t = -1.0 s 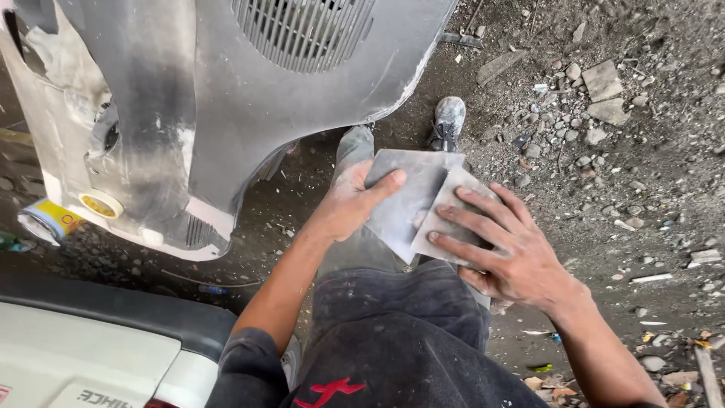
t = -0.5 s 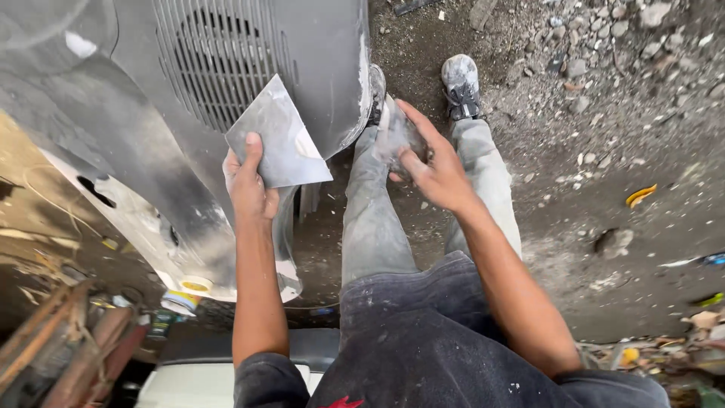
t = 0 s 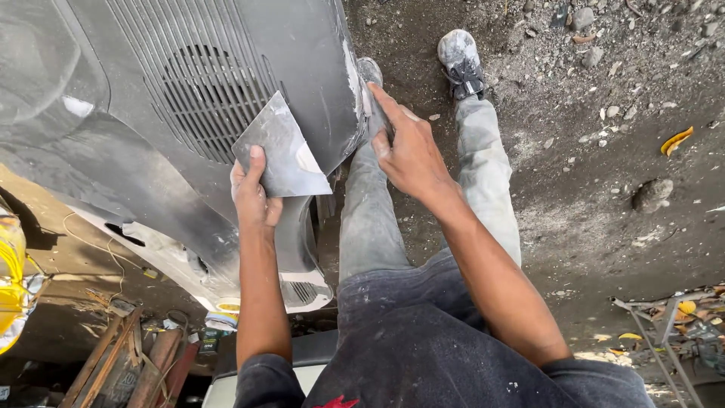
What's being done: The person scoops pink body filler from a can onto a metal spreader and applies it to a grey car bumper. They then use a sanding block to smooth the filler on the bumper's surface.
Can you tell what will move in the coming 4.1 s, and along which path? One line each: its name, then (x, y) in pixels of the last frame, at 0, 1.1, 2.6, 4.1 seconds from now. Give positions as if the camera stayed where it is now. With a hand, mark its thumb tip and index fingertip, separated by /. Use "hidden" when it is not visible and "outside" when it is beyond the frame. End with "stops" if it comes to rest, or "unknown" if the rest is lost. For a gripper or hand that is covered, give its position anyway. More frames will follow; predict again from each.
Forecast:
shiny metal spreader plate: (282, 151) (307, 186) (450, 243) hidden
small filler-coated metal spreader: (375, 116) (365, 209) (564, 203) hidden
left hand: (255, 149)/(260, 139) (285, 182)/(292, 172) (428, 244)/(431, 226) unknown
right hand: (380, 136)/(371, 81) (384, 253)/(345, 219) (563, 252)/(521, 243) unknown

